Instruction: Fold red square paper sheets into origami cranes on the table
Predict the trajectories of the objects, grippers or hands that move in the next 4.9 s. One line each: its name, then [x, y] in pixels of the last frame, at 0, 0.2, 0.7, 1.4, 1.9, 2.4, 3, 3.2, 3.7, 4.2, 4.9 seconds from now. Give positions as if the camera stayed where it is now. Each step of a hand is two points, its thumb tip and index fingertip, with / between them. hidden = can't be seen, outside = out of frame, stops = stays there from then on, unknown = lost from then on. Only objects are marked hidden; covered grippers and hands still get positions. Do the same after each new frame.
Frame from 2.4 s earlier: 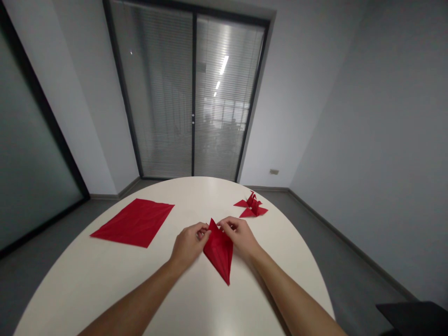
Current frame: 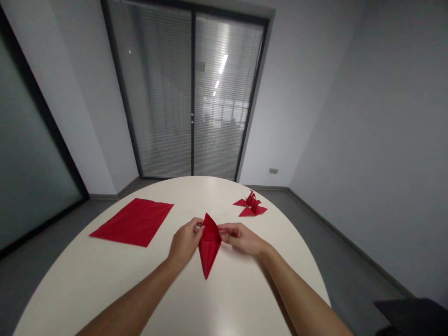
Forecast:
partly folded red origami paper: [209, 244] [210, 244] [214, 241] [217, 236] [216, 234] stops
left hand: [202, 227]/[204, 225] [203, 227]/[205, 225] [207, 233]/[212, 225] [218, 248]/[223, 239] [211, 244]/[220, 236] [208, 244]/[222, 237] [211, 249]/[202, 233] [211, 249]/[205, 232] [212, 245]/[217, 235] [209, 238]/[212, 238] [205, 233]/[210, 234]
right hand: [220, 240]/[212, 231] [218, 241]/[212, 231] [221, 233]/[221, 235] [226, 229]/[225, 219] [220, 237]/[214, 226] [218, 237]/[213, 224] [218, 238]/[216, 223] [218, 237]/[216, 222] [218, 240]/[217, 223] [219, 240]/[216, 237] [221, 230]/[220, 236]

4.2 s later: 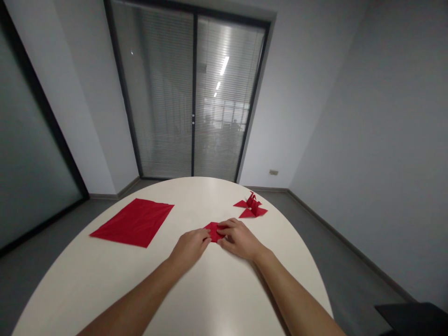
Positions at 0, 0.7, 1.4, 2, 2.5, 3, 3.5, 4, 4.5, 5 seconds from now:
right hand: [219, 240]/[216, 237] [221, 231]/[220, 237] [220, 235]/[215, 235] [217, 250]/[212, 228] [221, 255]/[213, 231] [216, 245]/[211, 240] [220, 240]/[216, 240] [221, 240]/[213, 238] [222, 243]/[216, 246] [227, 244]/[228, 249]

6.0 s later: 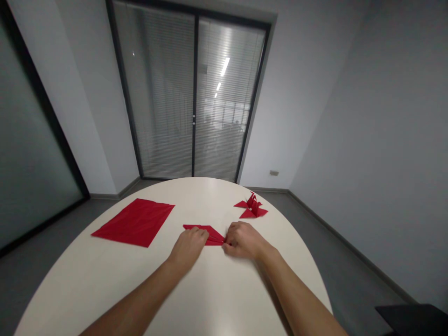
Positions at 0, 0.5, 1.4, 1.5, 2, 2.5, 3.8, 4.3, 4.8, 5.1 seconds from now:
left hand: [201, 239]/[206, 241] [202, 237]/[206, 241] [211, 245]/[213, 235] [210, 245]/[213, 234] [208, 238]/[209, 237] [209, 241]/[210, 235] [202, 228]/[199, 234] [202, 227]/[199, 235] [204, 229]/[206, 228] [208, 238]/[211, 236]
right hand: [228, 244]/[230, 250] [224, 242]/[221, 243] [227, 235]/[223, 237] [227, 235]/[223, 237] [225, 238]/[222, 237] [226, 233]/[222, 235] [222, 235]/[218, 233] [222, 236]/[216, 229] [220, 241]/[214, 236] [222, 236]/[216, 232]

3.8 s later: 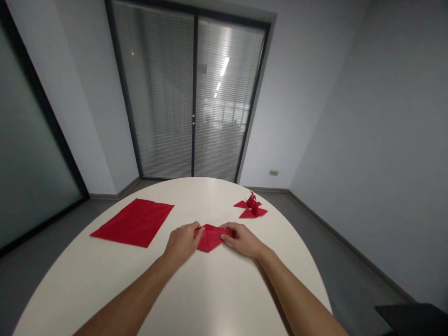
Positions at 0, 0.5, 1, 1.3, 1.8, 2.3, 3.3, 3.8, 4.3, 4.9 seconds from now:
left hand: [202, 228]/[199, 233] [202, 227]/[199, 234] [204, 229]/[206, 228] [208, 238]/[211, 236] [210, 236]/[211, 238] [205, 233]/[204, 236] [200, 237]/[205, 239] [207, 236]/[208, 237] [210, 239]/[210, 234] [209, 240]/[215, 240]
right hand: [222, 235]/[218, 233] [222, 236]/[216, 229] [220, 241]/[214, 235] [222, 236]/[216, 232] [219, 240]/[215, 238] [221, 238]/[221, 243] [230, 241]/[228, 244] [229, 247]/[224, 249] [224, 246]/[214, 246] [221, 244]/[215, 244]

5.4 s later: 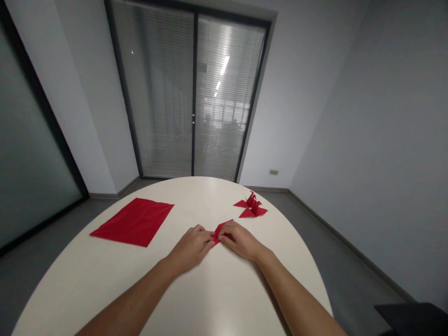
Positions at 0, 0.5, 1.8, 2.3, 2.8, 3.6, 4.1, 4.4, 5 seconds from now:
left hand: [214, 242]/[219, 241] [213, 242]/[219, 244] [213, 255]/[211, 260] [207, 241]/[205, 248] [207, 244]/[212, 243] [206, 238]/[207, 242] [205, 237]/[207, 241] stops
right hand: [220, 237]/[217, 241] [224, 235]/[217, 237] [221, 238]/[214, 224] [220, 238]/[215, 224] [220, 237]/[215, 226] [220, 234]/[218, 238] [224, 233]/[217, 234] stops

